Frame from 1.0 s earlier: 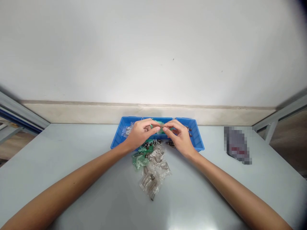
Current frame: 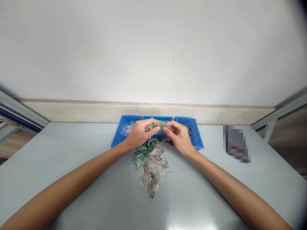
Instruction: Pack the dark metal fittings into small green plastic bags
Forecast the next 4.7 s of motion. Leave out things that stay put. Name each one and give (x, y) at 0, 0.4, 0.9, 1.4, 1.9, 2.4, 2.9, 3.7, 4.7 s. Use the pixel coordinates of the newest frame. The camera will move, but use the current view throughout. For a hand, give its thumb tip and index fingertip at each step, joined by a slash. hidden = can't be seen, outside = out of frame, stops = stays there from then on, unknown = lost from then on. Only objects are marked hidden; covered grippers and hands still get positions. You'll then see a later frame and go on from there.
small clear plastic bag: (159, 126) (160, 125) (157, 120) (130, 117) hidden hidden hidden hidden hidden
small dark metal fitting: hidden hidden hidden hidden hidden hidden (157, 139) (162, 127) (162, 127)
left hand: (160, 128)/(158, 130) (160, 126)/(160, 125) (154, 119)/(156, 117) (135, 122)/(136, 120) (149, 119)/(151, 117) (153, 122)/(155, 120) (154, 121)/(155, 119) (156, 123)/(156, 120) (161, 128)/(160, 125)
right hand: (163, 128)/(165, 132) (163, 129)/(164, 130) (164, 127)/(163, 130) (165, 128)/(163, 130) (167, 127)/(165, 129) (158, 145)/(158, 147) (157, 140)/(156, 140) (162, 129)/(162, 127) (163, 128)/(164, 127)

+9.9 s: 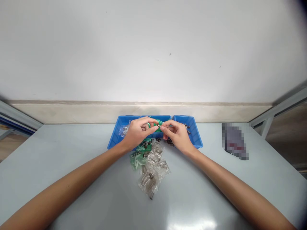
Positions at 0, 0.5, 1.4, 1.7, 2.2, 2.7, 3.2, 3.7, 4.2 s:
left hand: (158, 127)/(158, 125) (158, 127)/(157, 124) (156, 123)/(155, 125) (155, 123)/(155, 124) (156, 124)/(155, 124) (155, 122)/(157, 123) (157, 125)/(159, 124) stops

